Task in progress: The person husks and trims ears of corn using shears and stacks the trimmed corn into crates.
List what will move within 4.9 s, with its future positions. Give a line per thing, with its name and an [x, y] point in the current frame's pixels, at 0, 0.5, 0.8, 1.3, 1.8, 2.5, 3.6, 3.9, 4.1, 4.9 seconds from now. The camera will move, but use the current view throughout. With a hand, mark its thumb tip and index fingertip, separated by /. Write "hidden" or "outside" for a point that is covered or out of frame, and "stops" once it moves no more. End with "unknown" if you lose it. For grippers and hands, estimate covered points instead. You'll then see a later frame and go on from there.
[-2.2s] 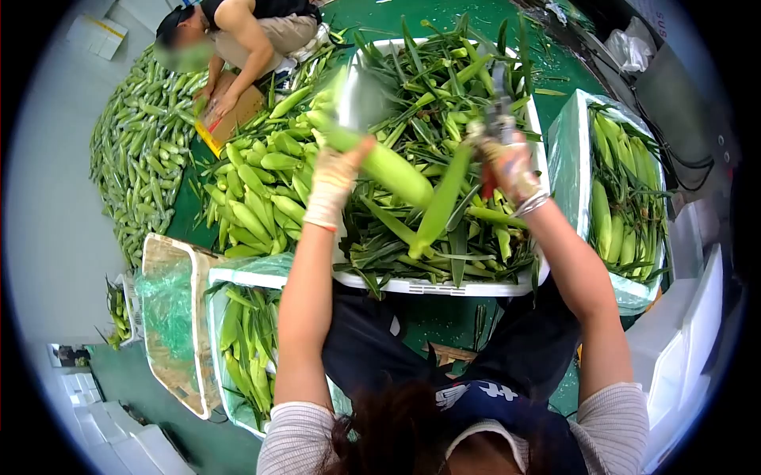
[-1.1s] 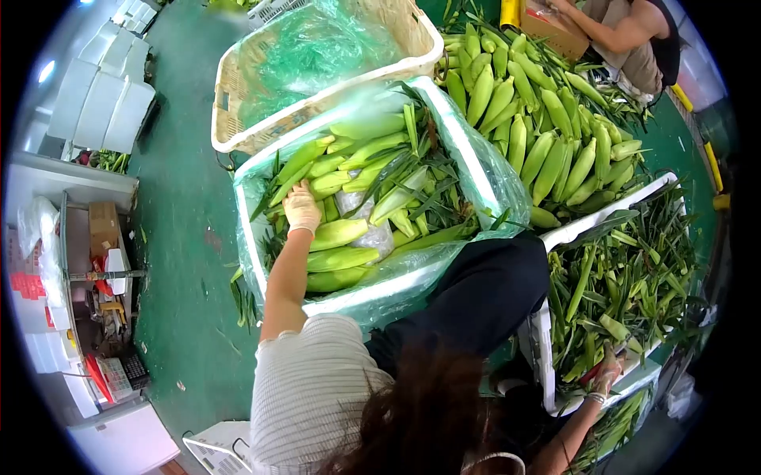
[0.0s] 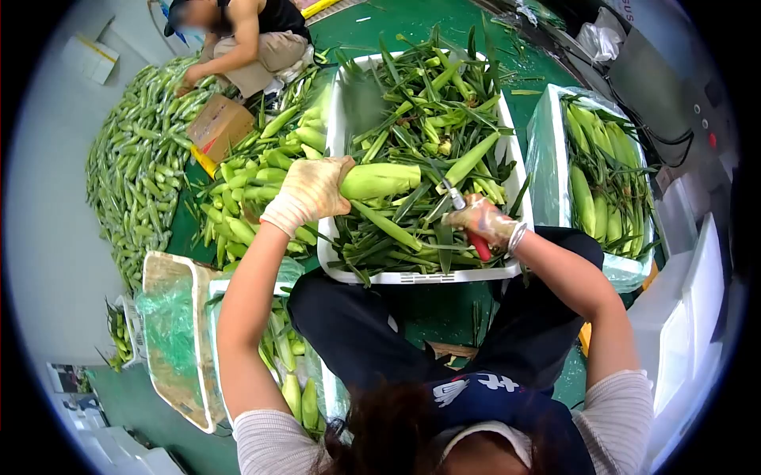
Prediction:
red-handled shears: [458, 202] [440, 197] [478, 165] [442, 178] [454, 186] [455, 186] [484, 250] [495, 251] [485, 254] [438, 199]
green ear of corn: [357, 182] [376, 163] [353, 165] [392, 176] [355, 188] [263, 166] hidden hidden hidden hidden
green ear of corn: hidden hidden hidden hidden hidden hidden [250, 441] [250, 441] [241, 397] [195, 246]
bunch of loose corn leaves: hidden hidden hidden hidden hidden hidden [223, 291] [272, 317] hidden hidden
left hand: [346, 198]/[352, 169] [371, 145]/[367, 152] [354, 149]/[357, 154] [401, 190]/[377, 163] [339, 155]/[366, 157] [236, 171]/[243, 170] [236, 313]/[227, 302] [249, 332]/[236, 306] [255, 397]/[256, 399] [225, 296]/[216, 282]
right hand: [441, 218]/[452, 218] [431, 215]/[441, 185] [468, 172]/[477, 166] [433, 199]/[439, 183] [437, 206]/[437, 193] [447, 202]/[447, 196] [467, 244]/[466, 231] [477, 253]/[475, 234] [463, 254]/[474, 218] [446, 215]/[452, 188]

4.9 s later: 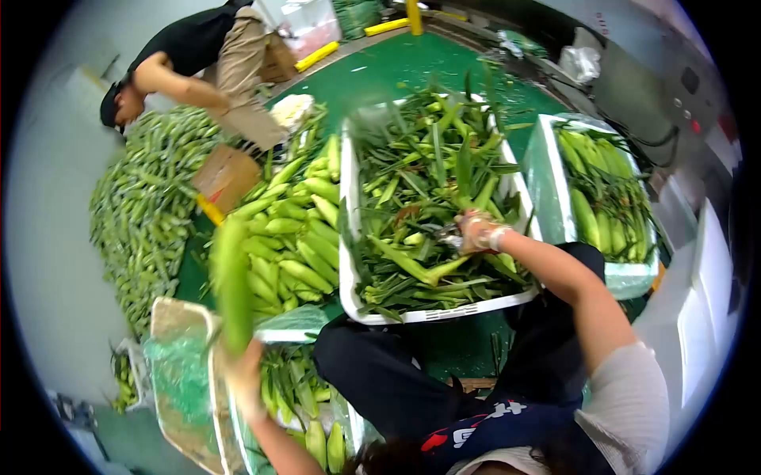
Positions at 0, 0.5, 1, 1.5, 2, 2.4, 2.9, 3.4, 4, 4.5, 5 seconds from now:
red-handled shears: [452, 237] [468, 223] [465, 222] [453, 196] [497, 207] [500, 204] [506, 207] [501, 201] [445, 244] [469, 232] [475, 237]
green ear of corn: [233, 285] [435, 166] [395, 169] [422, 169] [445, 169] [461, 193] [461, 196] [440, 208] [448, 205] [437, 215] [448, 230]
left hand: [254, 340]/[243, 326] [395, 213]/[387, 220] [383, 211]/[382, 215] [436, 219]/[439, 217] [409, 242]/[408, 224] [408, 254]/[407, 234] [406, 252]/[405, 235] [367, 245]/[372, 227] [430, 207]/[415, 199] [432, 234]/[425, 216] [434, 243]/[443, 244]
right hand: [461, 251]/[464, 226] [482, 229]/[484, 219] [478, 228]/[482, 216] [447, 212]/[446, 198] [493, 227]/[497, 193] [493, 223]/[495, 193] [502, 231]/[506, 203] [491, 214]/[498, 218] [435, 267]/[445, 231] [461, 251]/[467, 254] [467, 257]/[454, 245]

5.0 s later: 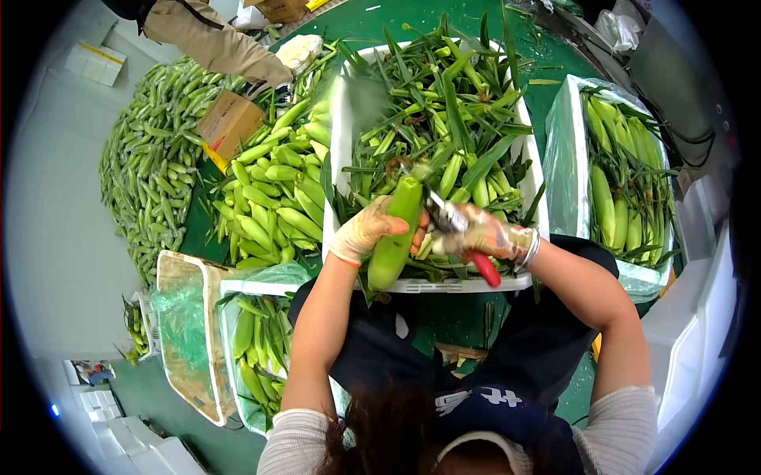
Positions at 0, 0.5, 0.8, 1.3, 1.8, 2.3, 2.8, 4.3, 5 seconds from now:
red-handled shears: [454, 223] [474, 210] [458, 211] [486, 261] [330, 288] [450, 211] [434, 223] [447, 232] [415, 284]
green ear of corn: [395, 234] [246, 174] hidden hidden hidden hidden hidden hidden hidden
green ear of corn: hidden hidden [225, 392] [242, 386] [194, 327] [313, 238] [362, 189] hidden hidden
green ear of corn: [243, 332] [243, 332] [243, 332] [243, 332] [243, 332] [243, 332] [243, 332] [244, 329] [232, 219]
left hand: [404, 225]/[422, 220] [225, 175]/[235, 169] [183, 262]/[195, 246] [257, 384]/[246, 389] [255, 299]/[231, 262] [341, 217]/[353, 193] [383, 166]/[384, 163] [246, 331]/[238, 327] [230, 233]/[226, 206]
right hand: [438, 249]/[430, 228] [460, 219]/[466, 216] [446, 212]/[452, 217] [468, 245]/[471, 241] [334, 321]/[329, 260] [422, 235]/[432, 209] [420, 249]/[431, 205] [433, 236]/[438, 230] [411, 313]/[407, 256]

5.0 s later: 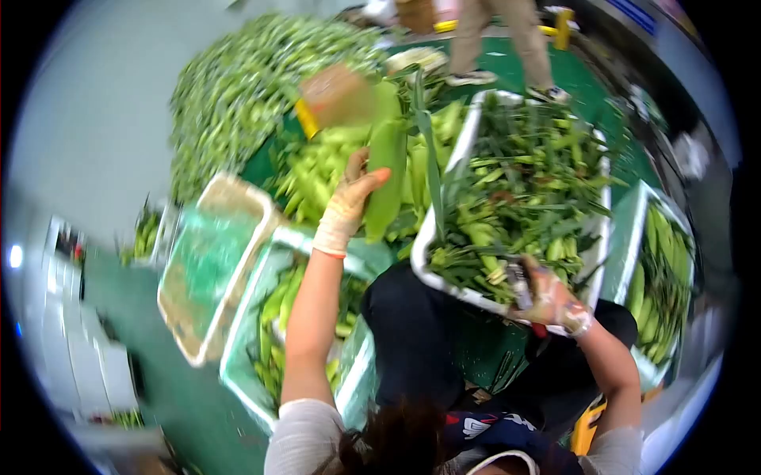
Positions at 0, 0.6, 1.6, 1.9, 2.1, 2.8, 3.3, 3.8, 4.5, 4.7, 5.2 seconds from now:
red-handled shears: [520, 289] [587, 224] [577, 264] [584, 251] [574, 230] [538, 221] [538, 228] [539, 240] [572, 207] [565, 231] [551, 252]
green ear of corn: [385, 166] [538, 220] [513, 216] [527, 233] [501, 204] [492, 176] [501, 178] [493, 180] [437, 165] [391, 143] hidden
left hand: [387, 176]/[380, 153] [553, 229]/[545, 199] [515, 234]/[521, 206] [521, 246]/[538, 232] [500, 165]/[508, 169] [456, 149]/[462, 159] [465, 154]/[468, 164] [463, 146]/[467, 163] [411, 142]/[416, 148] [361, 147]/[369, 145] [291, 274]/[284, 277]
right hand: [508, 311]/[519, 264] [573, 230]/[570, 232] [565, 280]/[562, 265] [575, 269]/[567, 258] [563, 238]/[561, 246] [521, 230]/[548, 213] [522, 234]/[549, 218] [526, 242]/[533, 248] [552, 218]/[556, 211] [551, 239]/[566, 223] [536, 253]/[542, 239]

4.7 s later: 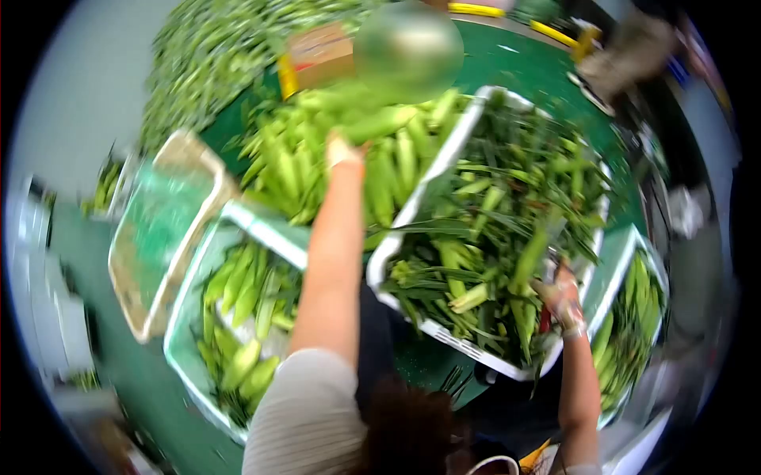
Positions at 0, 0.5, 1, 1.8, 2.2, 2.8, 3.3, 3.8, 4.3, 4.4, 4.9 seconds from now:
red-handled shears: [549, 275] [528, 291] [520, 331] [521, 285] [563, 210] [543, 261] [544, 284] [543, 288] [549, 279] [542, 280] [512, 283]
green ear of corn: hidden [233, 276] [247, 280] [476, 185] [508, 252] [472, 199] [498, 243] [484, 252] [361, 117] [325, 106] hidden
left hand: [334, 125]/[345, 122] [238, 257]/[231, 258] [241, 275]/[236, 261] [478, 154]/[476, 164] [534, 218]/[519, 214] [506, 189]/[486, 172] [516, 264]/[503, 222] [511, 247]/[500, 243] [337, 111]/[350, 107] [313, 111]/[330, 107] [273, 274]/[265, 280]
right hand: [532, 281]/[552, 265] [511, 288]/[520, 273] [499, 335]/[514, 305] [502, 289]/[510, 290] [543, 210]/[551, 200] [542, 271]/[561, 259] [530, 296]/[529, 277] [528, 305]/[519, 289] [531, 282]/[530, 278] [527, 286]/[526, 277] [495, 290]/[499, 278]

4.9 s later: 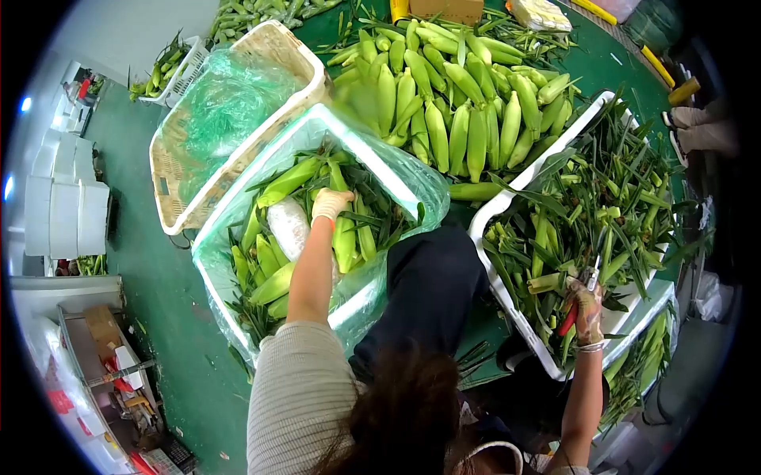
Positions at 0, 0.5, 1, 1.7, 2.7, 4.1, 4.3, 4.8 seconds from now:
red-handled shears: [589, 285] [594, 284] [618, 320] [585, 287] [573, 305] [632, 294] [639, 305] [601, 278]
green ear of corn: [342, 220] [611, 222] [634, 281] [605, 193] [441, 39] hidden hidden hidden
green ear of corn: hidden hidden hidden hidden hidden [617, 244] [601, 235] [598, 200]
left hand: [350, 194]/[336, 197] [586, 222]/[600, 188] [611, 283]/[621, 261] [567, 122]/[569, 132] [370, 52]/[375, 53] [610, 263]/[621, 224] [632, 239]/[626, 207] [589, 147]/[583, 151]
right hand: [574, 285]/[578, 274] [574, 298]/[606, 268] [602, 336]/[607, 305] [572, 296]/[594, 284] [570, 301]/[556, 298] [619, 302]/[618, 295] [627, 307]/[618, 307] [591, 277]/[608, 270]

